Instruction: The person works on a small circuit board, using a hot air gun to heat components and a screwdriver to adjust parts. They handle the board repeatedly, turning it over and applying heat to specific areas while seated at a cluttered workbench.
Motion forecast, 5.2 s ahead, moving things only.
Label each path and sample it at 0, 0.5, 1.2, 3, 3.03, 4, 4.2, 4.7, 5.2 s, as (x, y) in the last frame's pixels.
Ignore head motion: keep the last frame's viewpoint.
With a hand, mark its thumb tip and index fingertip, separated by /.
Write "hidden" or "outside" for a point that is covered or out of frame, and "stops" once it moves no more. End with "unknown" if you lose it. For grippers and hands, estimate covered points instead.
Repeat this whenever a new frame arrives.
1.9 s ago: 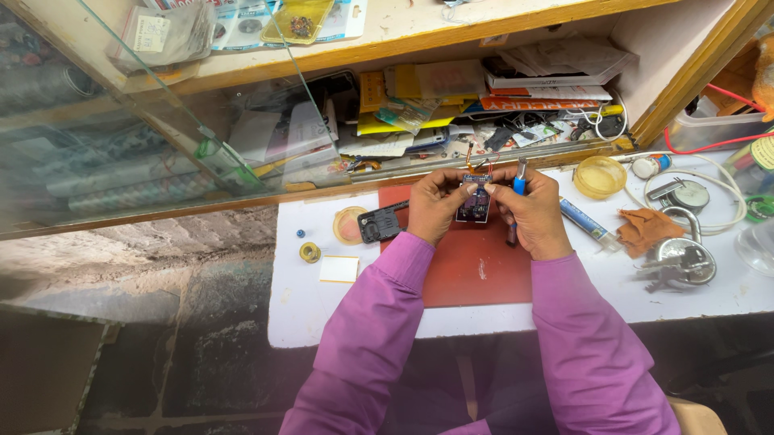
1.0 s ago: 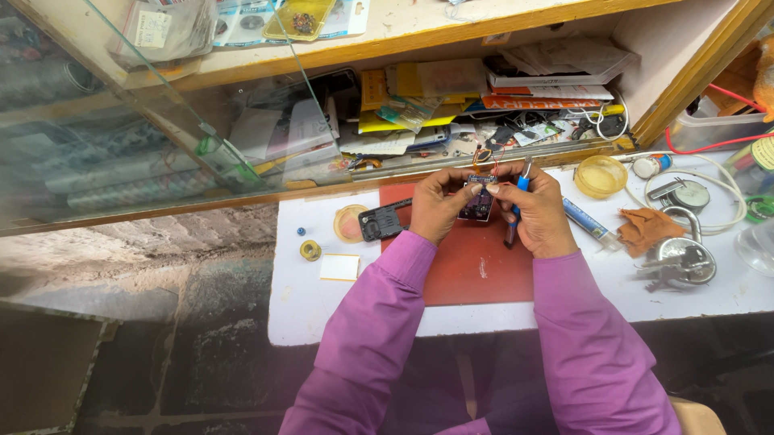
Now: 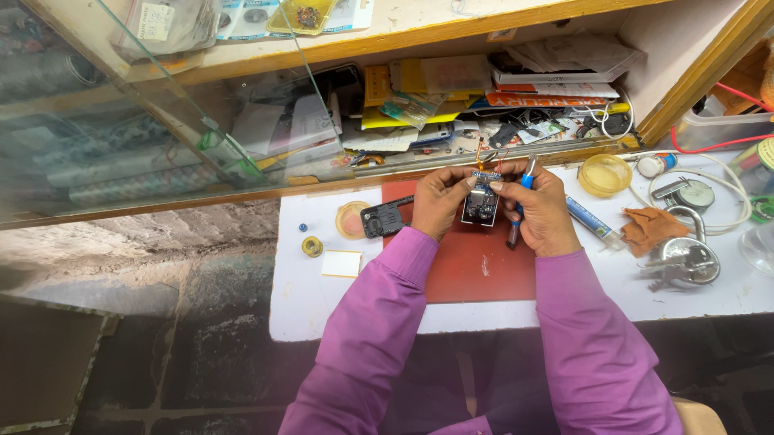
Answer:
small phone circuit board with screen and wires: (483, 199) (483, 199) (480, 200) hidden hidden (447, 157) stops
blue-handled screwdriver: (522, 199) (523, 198) (522, 201) hidden hidden (499, 200) stops
right hand: (496, 187)/(502, 171) (497, 187)/(503, 172) (497, 188)/(506, 175) (436, 196)/(438, 188) (444, 197)/(446, 188) (472, 187)/(468, 182) stops

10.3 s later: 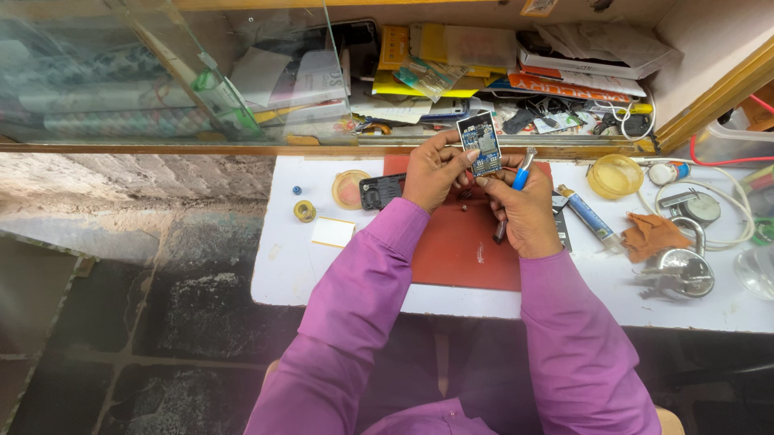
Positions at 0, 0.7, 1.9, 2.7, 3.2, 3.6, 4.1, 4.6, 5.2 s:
small phone circuit board with screen and wires: (480, 144) (483, 145) (480, 146) (478, 184) (483, 180) (488, 183) stops
blue-handled screwdriver: (515, 193) (514, 193) (513, 194) (546, 190) (554, 186) (542, 187) stops
left hand: (473, 155)/(471, 136) (476, 158)/(473, 135) (474, 157)/(471, 140) (477, 183)/(478, 164) (485, 181)/(482, 159) (489, 184)/(484, 162) (494, 185)/(488, 162) stops
right hand: (482, 179)/(495, 164) (479, 179)/(494, 166) (478, 182)/(494, 164) (516, 178)/(528, 145) (530, 161)/(535, 158) (517, 166)/(514, 163) stops

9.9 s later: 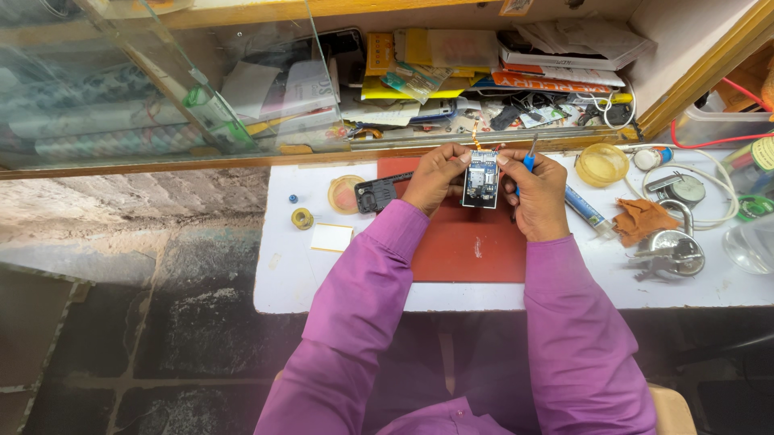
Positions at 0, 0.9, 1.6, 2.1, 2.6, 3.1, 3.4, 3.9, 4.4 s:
left hand: (467, 154)/(473, 158) (475, 164)/(472, 157) stops

